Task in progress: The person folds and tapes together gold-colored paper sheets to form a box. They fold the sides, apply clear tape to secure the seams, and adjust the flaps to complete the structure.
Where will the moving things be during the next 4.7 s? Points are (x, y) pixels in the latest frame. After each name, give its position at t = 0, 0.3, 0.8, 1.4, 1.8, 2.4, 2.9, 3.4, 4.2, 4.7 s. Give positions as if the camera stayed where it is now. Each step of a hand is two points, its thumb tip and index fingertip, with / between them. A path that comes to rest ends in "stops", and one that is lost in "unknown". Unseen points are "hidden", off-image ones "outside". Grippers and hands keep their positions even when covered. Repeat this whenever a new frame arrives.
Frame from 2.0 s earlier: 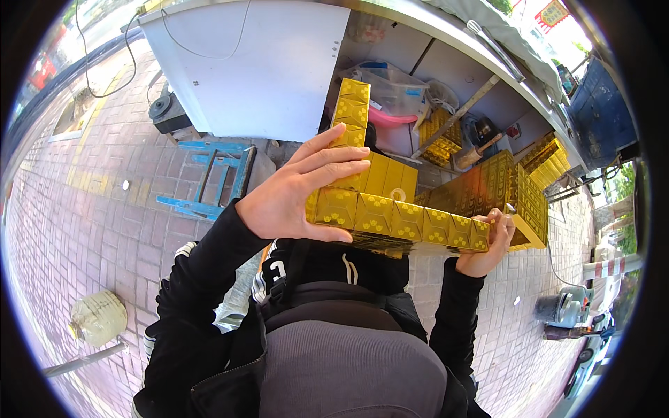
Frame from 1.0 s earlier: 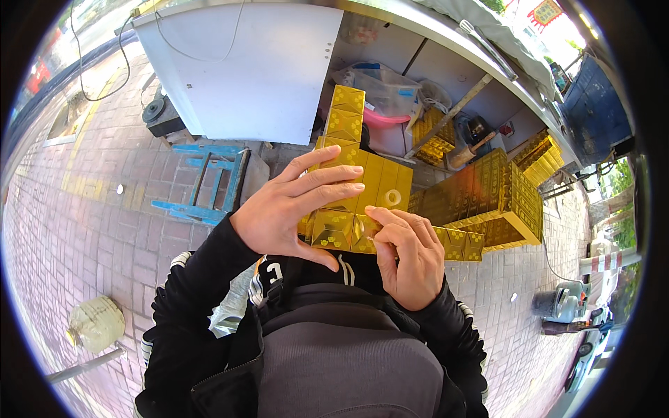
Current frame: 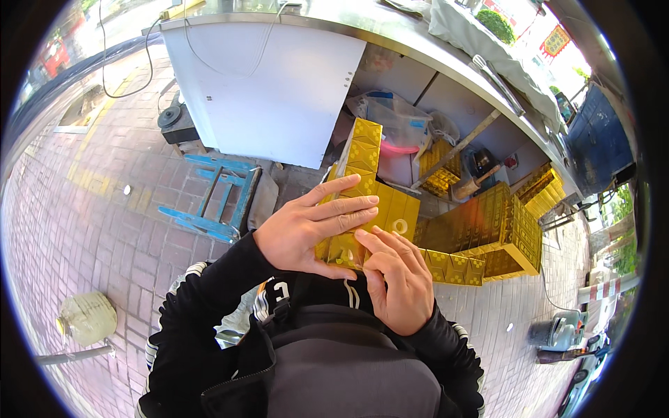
L-shaped gold paper box assembly: (359, 232) (373, 215) (365, 219) (365, 221) (364, 220) (353, 210) stops
left hand: (350, 274)/(375, 210) (368, 250)/(394, 189) (347, 262)/(353, 201) (346, 265)/(354, 203) (343, 266)/(356, 205) (348, 266)/(353, 186) (350, 267)/(348, 173) (354, 267)/(352, 178) stops
right hand: (367, 266)/(371, 262) (386, 237)/(391, 231) (381, 245)/(385, 242) (381, 248)/(386, 245) (382, 253)/(387, 248) (361, 229)/(366, 227) (367, 219)/(373, 218) (370, 227)/(371, 222) (374, 221)/(380, 219) (372, 221)/(376, 217)

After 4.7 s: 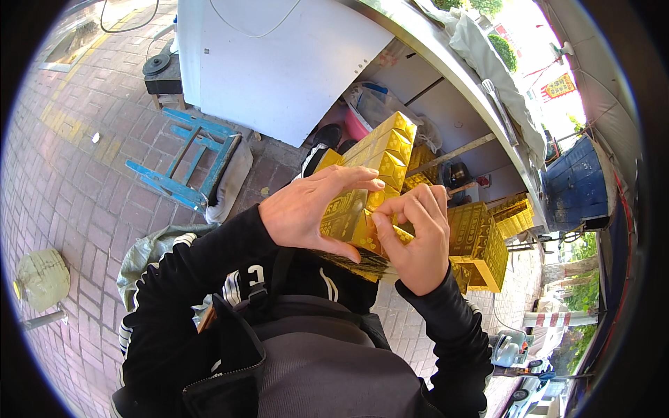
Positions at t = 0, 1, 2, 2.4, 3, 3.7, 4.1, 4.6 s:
L-shaped gold paper box assembly: (368, 204) (373, 205) (370, 196) (370, 192) (363, 240) (339, 246) (358, 226) (343, 202)
small roll of clear tape: hidden hidden hidden hidden (413, 230) (369, 223) (411, 226) (464, 243)
left hand: (352, 261)/(371, 171) (348, 264)/(372, 176) (346, 263)/(372, 174) (346, 256)/(369, 167) (325, 263)/(363, 227) (308, 270)/(340, 234) (338, 257)/(378, 196) (290, 153)/(328, 119)
right hand: (381, 220)/(387, 216) (377, 226)/(395, 204) (365, 254)/(368, 211) (340, 254)/(353, 204) (495, 258)/(491, 244) (377, 238)/(378, 227) (414, 234)/(411, 230) (465, 253)/(464, 245)

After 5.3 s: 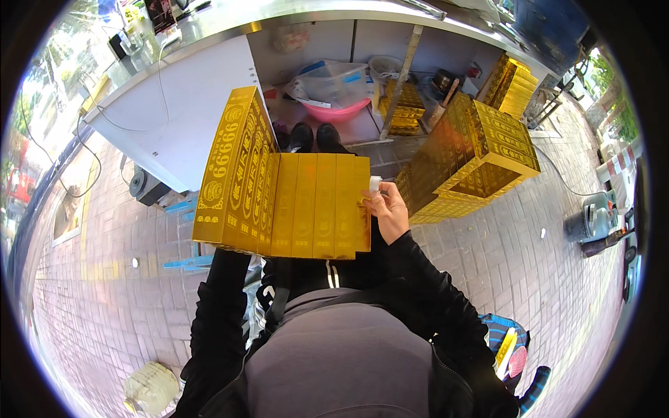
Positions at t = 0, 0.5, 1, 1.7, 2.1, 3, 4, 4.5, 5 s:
small roll of clear tape: (374, 184) (388, 182) (395, 243) (377, 244) (464, 380) (403, 338) (474, 320) (386, 283) (443, 365)
left hand: (252, 191)/(254, 183) (206, 179)/(211, 173) (353, 223)/(377, 223) (339, 246)/(335, 240) outside (352, 363)/(325, 356) outside (325, 307)/(229, 315) outside/(146, 399)
right hand: (371, 191)/(372, 188) (391, 192)/(386, 185) (412, 247)/(392, 246) (375, 262)/(381, 238) (410, 405)/(428, 412) (380, 363)/(372, 360) (444, 355)/(472, 353) (380, 320)/(384, 301) (373, 407)/(396, 415)

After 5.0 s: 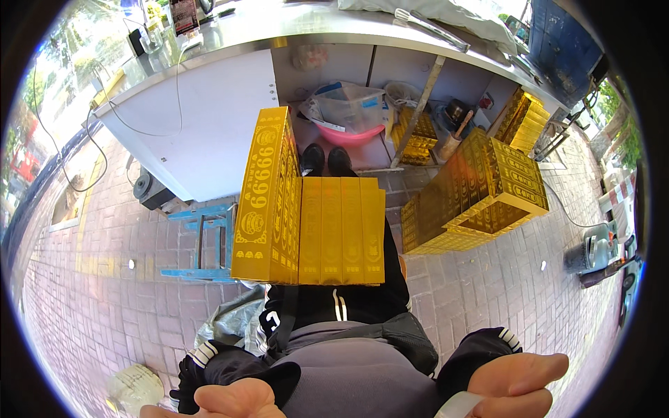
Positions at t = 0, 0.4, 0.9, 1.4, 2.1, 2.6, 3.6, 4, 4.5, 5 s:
small roll of clear tape: (458, 407) (449, 414) (354, 256) (364, 256) stops
right hand: outside outside (350, 251)/(352, 243) (363, 241)/(356, 211) (373, 225)/(375, 212) (312, 174)/(319, 175) (298, 179)/(310, 179) (301, 180)/(313, 176) (304, 178)/(313, 179) (319, 191)/(313, 181)

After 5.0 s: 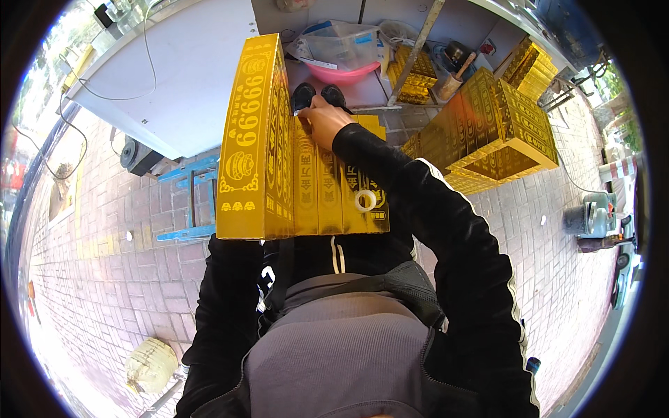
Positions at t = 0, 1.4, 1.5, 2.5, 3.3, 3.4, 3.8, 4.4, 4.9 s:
left hand: (228, 161)/(264, 158) (180, 152)/(211, 109) (188, 150)/(221, 119) (245, 188)/(268, 171) (255, 188)/(271, 171) (257, 188)/(272, 171) (140, 188)/(145, 151) (189, 212)/(191, 145) (116, 109)/(139, 108)
right hand: (312, 129)/(304, 120) (331, 121)/(332, 122) (325, 137)/(326, 142) (295, 163)/(306, 164) (323, 174)/(308, 162) (326, 188)/(306, 172) (364, 131)/(341, 102) (333, 174)/(328, 160) (425, 205)/(431, 195)

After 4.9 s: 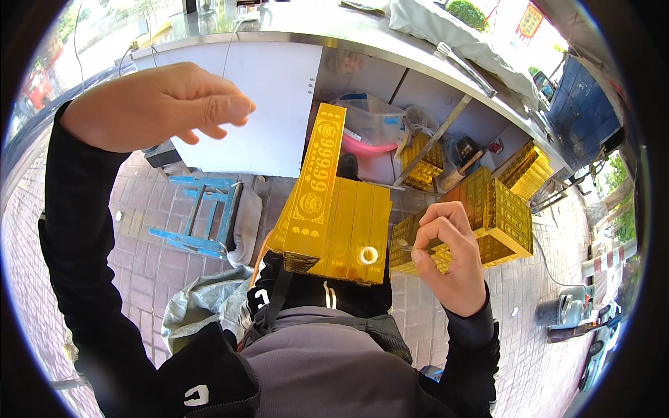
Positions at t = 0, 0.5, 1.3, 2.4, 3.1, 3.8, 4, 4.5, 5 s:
L-shaped gold paper box assembly: (328, 209) (328, 209) (306, 214) (306, 212) (308, 213) (338, 208) (338, 204) (322, 211) (313, 207)
left hand: (244, 108)/(235, 113) (74, 301)/(95, 299) (274, 290)/(263, 272) (289, 277)/(289, 260) (293, 275)/(298, 261) (303, 274)/(289, 240) (305, 273)/(289, 240) (296, 271)/(295, 258) (291, 271)/(293, 260)
right hand: (417, 256)/(423, 249) (395, 264)/(400, 258) (310, 265)/(312, 265) (312, 260)/(312, 264) (305, 262)/(310, 265) (309, 256)/(317, 251) (323, 273)/(321, 258) (310, 300)/(304, 279) (303, 298)/(304, 290)

